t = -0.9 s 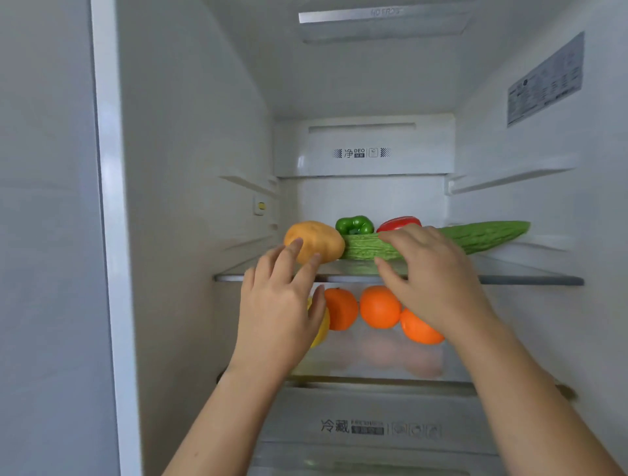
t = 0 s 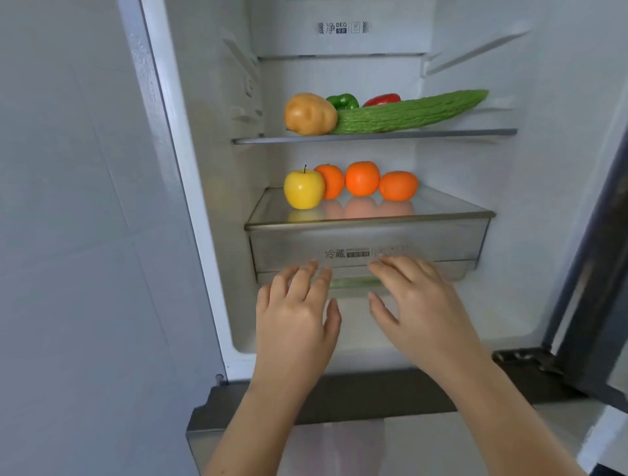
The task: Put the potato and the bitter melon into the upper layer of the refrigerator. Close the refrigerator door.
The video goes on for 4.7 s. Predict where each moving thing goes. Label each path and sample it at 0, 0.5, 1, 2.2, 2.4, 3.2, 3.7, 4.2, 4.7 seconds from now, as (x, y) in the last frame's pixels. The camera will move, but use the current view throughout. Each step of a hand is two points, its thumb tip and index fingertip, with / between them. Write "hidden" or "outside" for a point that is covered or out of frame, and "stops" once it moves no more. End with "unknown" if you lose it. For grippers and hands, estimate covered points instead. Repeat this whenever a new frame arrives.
refrigerator door: (603, 294) (603, 294) (603, 294) (603, 294) outside outside outside outside (612, 268)
left hand: (327, 299)/(322, 275) outside/(416, 468) unknown
right hand: (375, 291)/(374, 267) outside/(500, 433) unknown

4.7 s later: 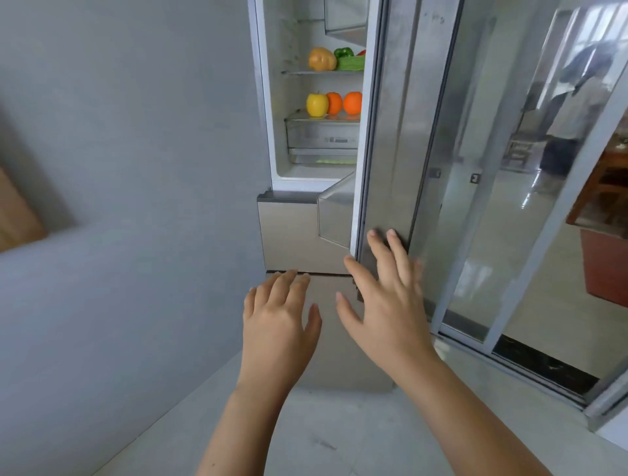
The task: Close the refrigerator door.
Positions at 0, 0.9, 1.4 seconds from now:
refrigerator door: (432, 133) (339, 106) (351, 101)
left hand: (312, 304)/(303, 283) (245, 196)/(235, 187) (249, 177)/(244, 171)
right hand: (341, 292)/(348, 265) (270, 180)/(263, 165) (275, 174)/(274, 151)

